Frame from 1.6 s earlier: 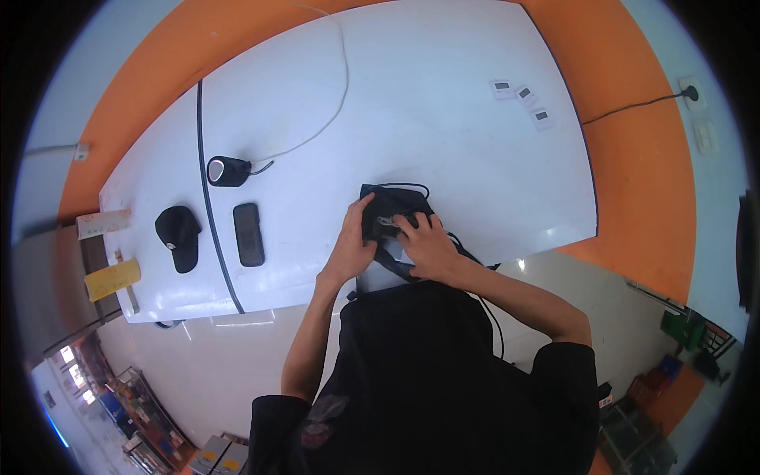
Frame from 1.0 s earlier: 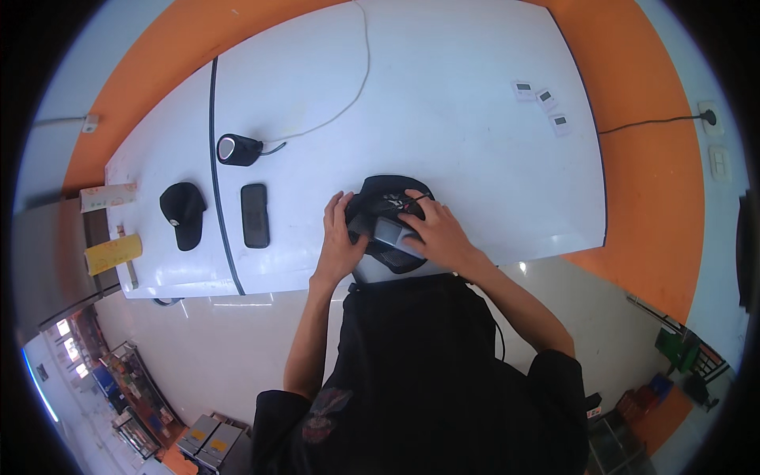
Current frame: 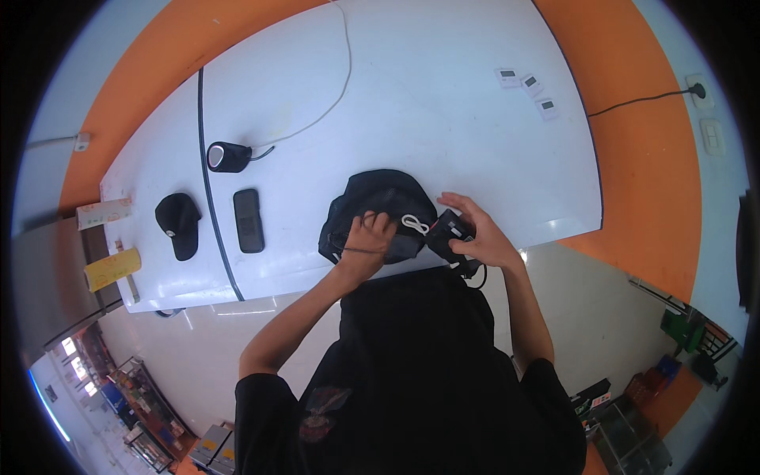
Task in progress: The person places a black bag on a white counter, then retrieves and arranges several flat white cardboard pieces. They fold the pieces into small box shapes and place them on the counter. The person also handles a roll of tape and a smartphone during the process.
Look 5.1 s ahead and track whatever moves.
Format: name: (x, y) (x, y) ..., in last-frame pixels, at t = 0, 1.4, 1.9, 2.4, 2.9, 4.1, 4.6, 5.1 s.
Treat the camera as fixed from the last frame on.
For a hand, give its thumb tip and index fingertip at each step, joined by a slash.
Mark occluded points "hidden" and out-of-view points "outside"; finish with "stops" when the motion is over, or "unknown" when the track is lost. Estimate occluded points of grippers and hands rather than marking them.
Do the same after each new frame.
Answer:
black waist bag: (378, 214) (384, 198) (385, 197) (381, 195) (384, 196) (403, 191) (407, 189) (403, 182)
small black device with cables: (448, 235) (437, 214) (405, 236) (417, 215) (426, 216) (544, 214) (567, 218) (563, 218)
left hand: (380, 245)/(392, 222) (388, 234)/(371, 201) (384, 230)/(369, 202) (384, 234)/(367, 203) (320, 209)/(322, 198) (354, 198)/(351, 183) (363, 192)/(351, 181) (350, 189)/(347, 174)
right hand: (452, 243)/(441, 202) (440, 227)/(428, 187) (418, 254)/(397, 218) (423, 232)/(415, 188) (434, 235)/(411, 201) (543, 222)/(542, 182) (569, 225)/(569, 185) (565, 227)/(561, 188)

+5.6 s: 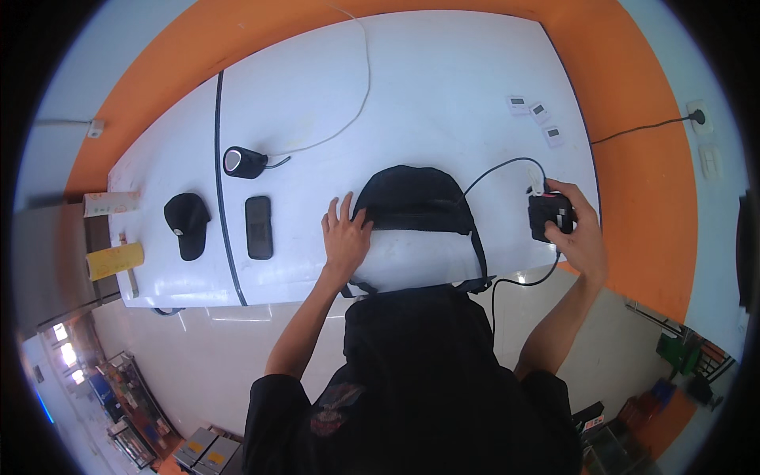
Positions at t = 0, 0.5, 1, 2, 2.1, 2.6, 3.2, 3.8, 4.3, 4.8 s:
black waist bag: (412, 201) (416, 204) (415, 211) (410, 208) (410, 205) (416, 201) (413, 202) (411, 198) (423, 198) (396, 200)
small black device with cables: (550, 216) (522, 198) (430, 243) (418, 211) (418, 211) (418, 211) (418, 211) hidden hidden hidden
left hand: (364, 225)/(366, 213) (367, 243)/(383, 231) (408, 266)/(405, 252) (400, 256)/(402, 249) (397, 246)/(398, 239) (392, 237)/(382, 208) (400, 231)/(398, 208) (389, 226)/(354, 191) (368, 240)/(344, 212) (349, 223)/(344, 224)
right hand: (548, 224)/(548, 186) (519, 212)/(519, 170) (443, 252)/(427, 230) (449, 214)/(454, 190) (461, 223)/(474, 188) (452, 237)/(467, 204) (458, 201)/(450, 172) (413, 233)/(410, 215) (361, 226)/(361, 221) (434, 191)/(445, 197)

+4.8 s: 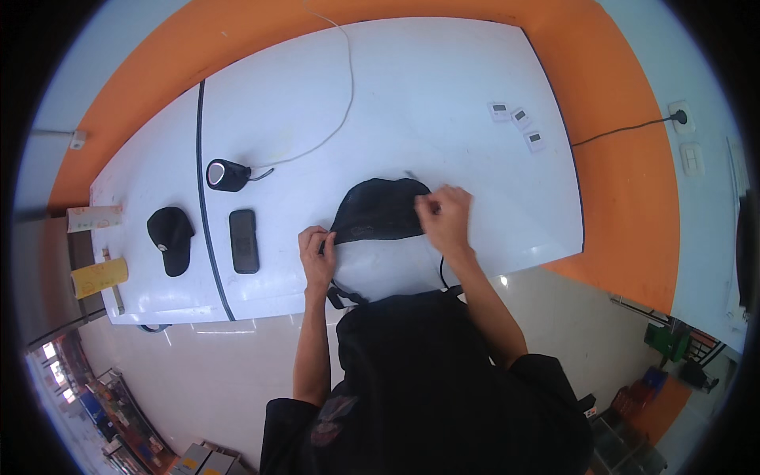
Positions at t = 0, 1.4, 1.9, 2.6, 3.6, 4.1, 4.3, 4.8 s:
black waist bag: (380, 210) (387, 213) (386, 260) (341, 265) (449, 418) (441, 443) (428, 442) (434, 441)
left hand: (334, 234)/(330, 236) (384, 383)/(382, 384) (429, 366)/(434, 362) (502, 318)/(502, 307) (482, 467)/(487, 460) (411, 469)/(423, 461) (398, 462)/(407, 455) (403, 461)/(404, 457)
right hand: (417, 201)/(428, 206) (356, 294)/(349, 298) (339, 289)/(330, 286) (287, 290)/(282, 287) (328, 324)/(334, 313) (326, 396)/(330, 386) (327, 394)/(330, 383) (338, 397)/(341, 385)

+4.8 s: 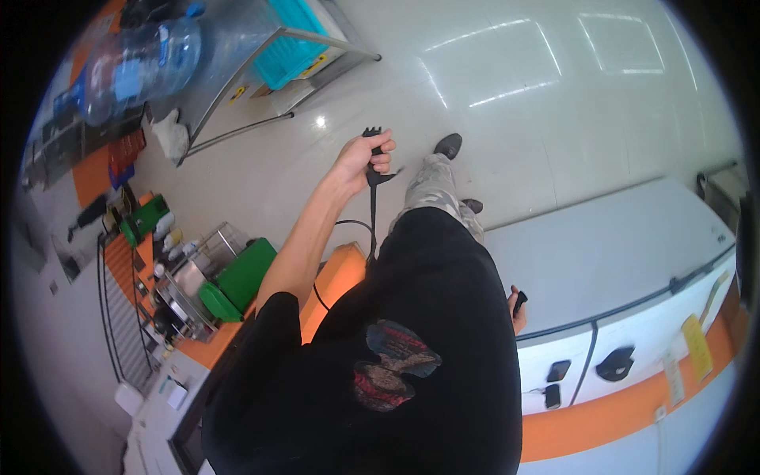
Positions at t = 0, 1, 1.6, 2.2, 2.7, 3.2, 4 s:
black waist bag: (372, 243) (382, 252) (376, 247) (369, 248) (372, 253) (374, 246) (461, 222)
left hand: (389, 131)/(390, 133) (380, 135)/(402, 131) (388, 146)/(405, 131) (340, 130)/(349, 130) (346, 135)/(350, 132) (362, 127)/(368, 122) (498, 206)/(494, 213)
right hand: (516, 290)/(511, 286) (537, 301)/(533, 298) (533, 308)/(530, 304) (532, 302)/(530, 300) (533, 296)/(531, 295) (530, 293)/(528, 293) (505, 291)/(502, 294)

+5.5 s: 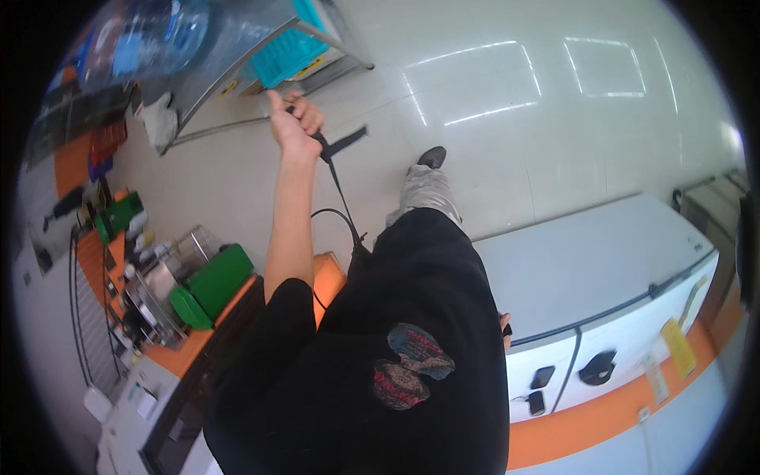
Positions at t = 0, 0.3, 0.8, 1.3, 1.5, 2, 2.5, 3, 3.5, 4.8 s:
black waist bag: (359, 252) (357, 266) (372, 225) (471, 338) (484, 309) (486, 268) (480, 270) (477, 297) hidden hidden
left hand: (270, 88)/(299, 95) (238, 102)/(273, 102) (371, 62)/(392, 85) (370, 62)/(378, 63) (511, 171)/(512, 177) (527, 238)/(495, 242) (480, 284)/(478, 266) (492, 300)/(476, 289) (494, 298)/(473, 282) (517, 282)/(512, 275)
right hand: (510, 313)/(500, 314) (532, 326)/(523, 327) (541, 314)/(530, 311) (510, 321)/(498, 316) (512, 274)/(505, 273) (488, 264)/(485, 257) (492, 272)/(477, 275) (475, 292)/(474, 285) (467, 296)/(467, 286) (469, 341)/(464, 330)

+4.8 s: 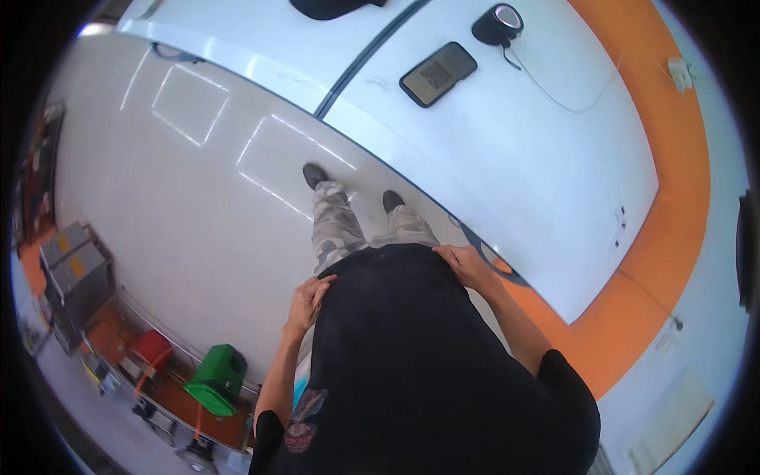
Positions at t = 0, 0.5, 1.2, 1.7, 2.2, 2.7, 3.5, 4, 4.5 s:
black smartphone: (438, 74) (438, 74) (438, 74) (438, 74) (438, 74) (438, 74) (438, 74) (423, 88) outside
flat white cardboard pieces: hidden hidden hidden outside outside (163, 2) (175, 19) (167, 21) (168, 34)
left hand: (332, 285)/(335, 277) (227, 207)/(239, 211) (214, 174)/(225, 174) (216, 182)/(226, 189) (190, 160)/(203, 151) outside/(136, 13) (166, 3)/(157, 9) outside outside
right hand: (440, 250)/(437, 250) (395, 281)/(392, 276) (424, 208)/(420, 205) (426, 116)/(458, 117) (422, 84)/(470, 93) (322, 14)/(359, 1) (369, 1)/outside (403, 82)/(432, 100) outside

